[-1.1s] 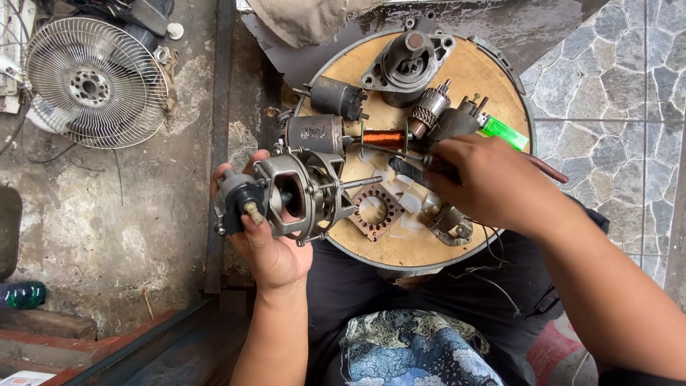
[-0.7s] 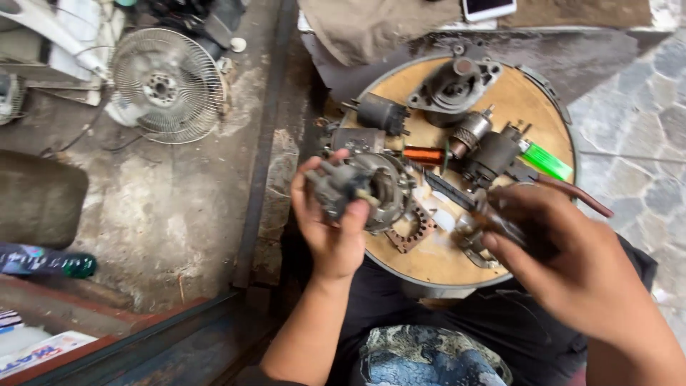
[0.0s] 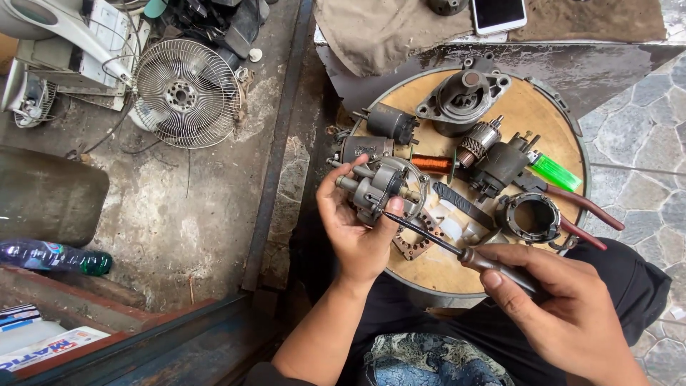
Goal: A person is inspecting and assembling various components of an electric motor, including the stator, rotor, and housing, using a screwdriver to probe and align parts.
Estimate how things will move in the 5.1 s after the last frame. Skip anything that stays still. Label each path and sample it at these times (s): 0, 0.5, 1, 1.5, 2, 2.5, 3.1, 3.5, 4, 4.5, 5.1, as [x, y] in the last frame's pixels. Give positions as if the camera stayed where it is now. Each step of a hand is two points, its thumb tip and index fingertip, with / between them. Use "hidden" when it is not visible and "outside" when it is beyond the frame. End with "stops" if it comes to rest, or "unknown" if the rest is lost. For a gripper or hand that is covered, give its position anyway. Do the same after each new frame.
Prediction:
metal fan motor with gearbox: [384, 191] [382, 189] [387, 190] [386, 187] [385, 186] [386, 186] [386, 185] [383, 186] [382, 184] [404, 195] [410, 198]
screwdriver with brown handle: [463, 255] [469, 255] [470, 251] [479, 236] [470, 240] [473, 240] [474, 240] [471, 238] [470, 239] [470, 203] [470, 203]
left hand: [396, 204]/[349, 169] [401, 204]/[349, 171] [405, 204]/[355, 172] [403, 203]/[354, 169] [402, 198]/[352, 165] [403, 200]/[351, 168] [403, 199]/[351, 168] [401, 200]/[350, 169] [399, 198]/[347, 167] [425, 209]/[369, 179] [440, 220]/[376, 185]
right hand: [487, 278]/[475, 255] [489, 274]/[482, 265] [491, 269]/[493, 259] [504, 261]/[511, 227] [497, 260]/[492, 245] [494, 256]/[494, 250] [491, 262]/[506, 238] [493, 264]/[503, 243] [493, 268]/[497, 239] [443, 233]/[448, 237] [432, 231]/[438, 231]

